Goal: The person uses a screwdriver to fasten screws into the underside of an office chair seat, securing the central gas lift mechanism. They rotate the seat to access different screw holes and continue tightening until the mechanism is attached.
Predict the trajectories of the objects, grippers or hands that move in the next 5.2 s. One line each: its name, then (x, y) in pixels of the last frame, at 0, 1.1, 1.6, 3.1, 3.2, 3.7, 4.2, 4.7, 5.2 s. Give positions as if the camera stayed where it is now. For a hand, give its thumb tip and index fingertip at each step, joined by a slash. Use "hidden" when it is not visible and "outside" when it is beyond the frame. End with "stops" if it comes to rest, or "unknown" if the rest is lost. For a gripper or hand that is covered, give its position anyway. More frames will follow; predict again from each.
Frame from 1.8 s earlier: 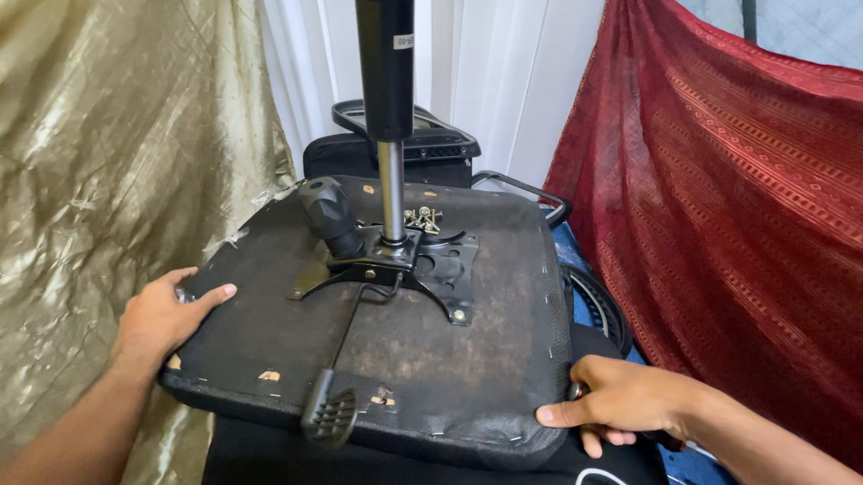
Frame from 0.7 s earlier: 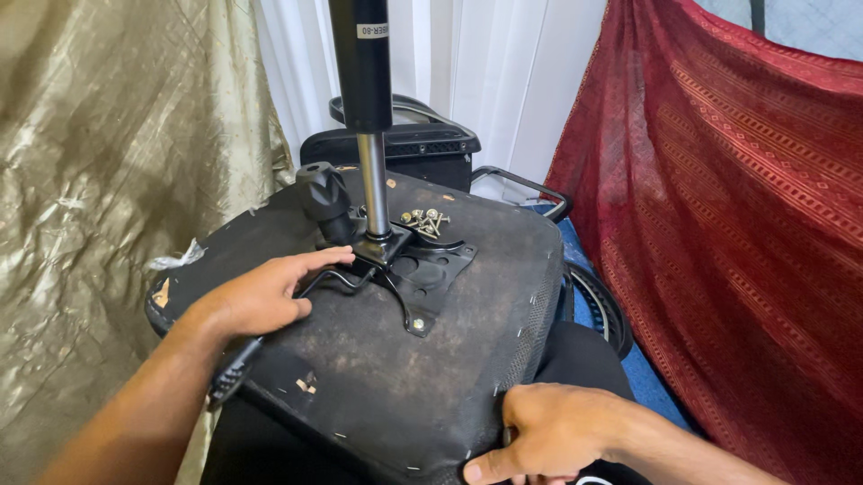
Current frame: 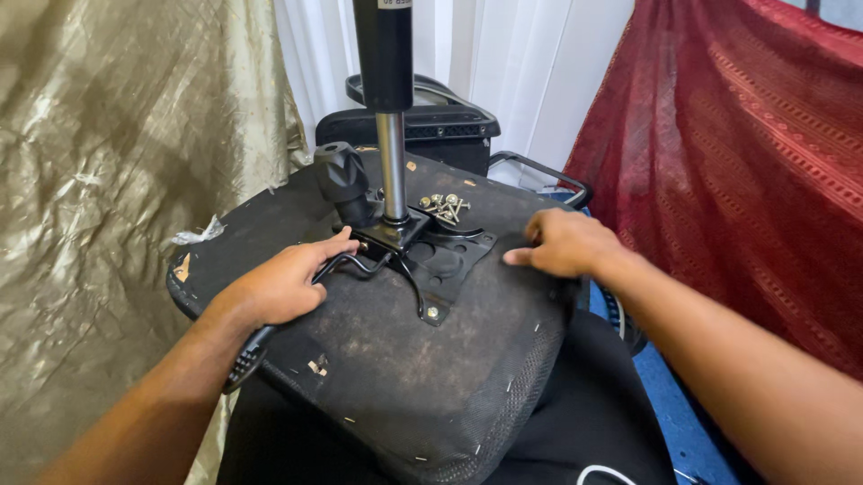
red and black screwdriver: hidden hidden hidden (444, 250) (444, 252) (440, 254) (436, 270) (420, 256) (406, 263)
silver screw: (431, 313) (431, 313) (431, 313) (425, 327) (428, 328) (431, 327) (429, 333) hidden hidden
left hand: (312, 288)/(358, 242) (303, 312)/(348, 268) (356, 309)/(360, 237) (420, 346)/(427, 327) (420, 347)/(427, 329) (423, 348)/(428, 332) (427, 349)/(424, 338) (431, 343)/(424, 334) (426, 338)/(437, 301)
right hand: (505, 260)/(532, 232) (543, 249)/(586, 251) (540, 246)/(579, 226) (440, 169)/(439, 201) (439, 179)/(435, 203) (433, 187)/(431, 213) (436, 202)/(453, 235) (402, 183)/(389, 199) (404, 223)/(379, 220)

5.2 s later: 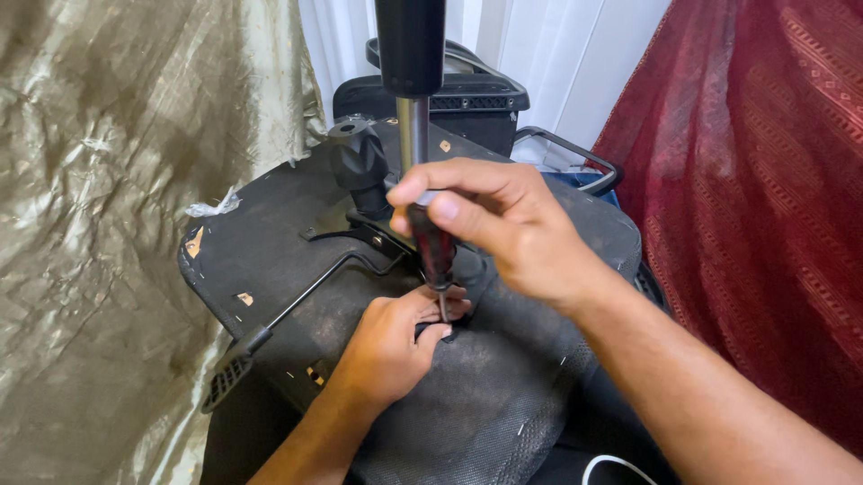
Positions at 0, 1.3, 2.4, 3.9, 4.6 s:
red and black screwdriver: (434, 249) (469, 238) (463, 241) (472, 234) (472, 236)
right hand: (433, 203)/(404, 199) (459, 183)/(452, 168) (470, 179)/(446, 174) (472, 178)/(460, 160) (475, 181)/(464, 165)

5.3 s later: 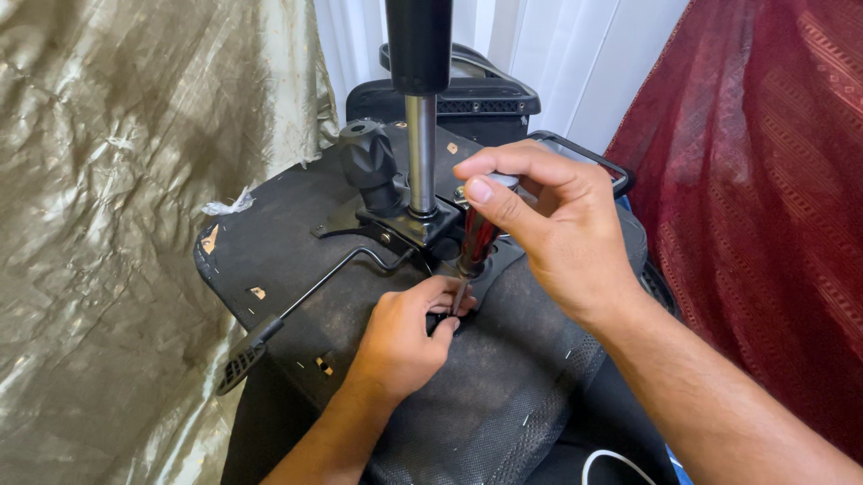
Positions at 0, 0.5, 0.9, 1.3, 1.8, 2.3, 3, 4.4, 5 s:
right hand: (478, 192)/(468, 176) (483, 178)/(465, 182) (513, 173)/(478, 170) (489, 184)/(473, 176) (480, 189)/(472, 155) (498, 184)/(470, 156) (478, 206)/(476, 169) (518, 169)/(489, 153) (501, 179)/(483, 166)

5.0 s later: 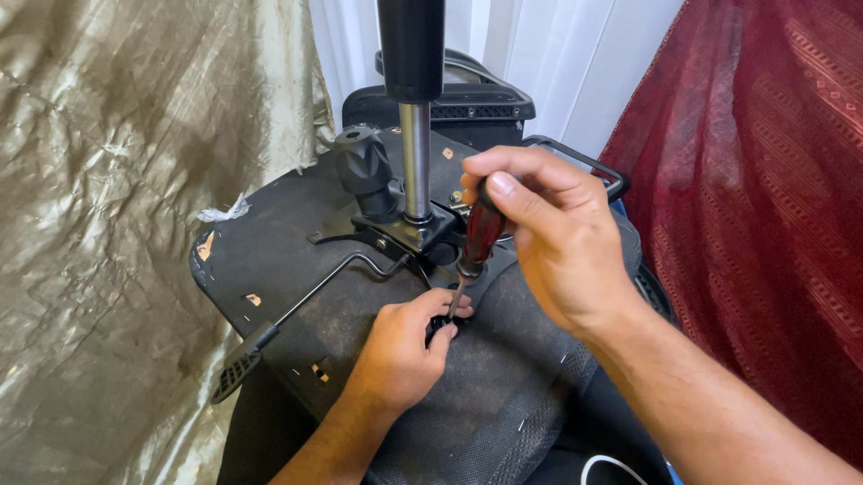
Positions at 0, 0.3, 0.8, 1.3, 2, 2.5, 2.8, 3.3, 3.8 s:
right hand: (496, 183)/(479, 171) (487, 185)/(480, 166) (506, 189)/(484, 179) (494, 189)/(465, 166) (509, 168)/(472, 162) (502, 167)/(470, 157) (496, 172)/(475, 165) (519, 164)/(476, 167) (494, 181)/(475, 162)

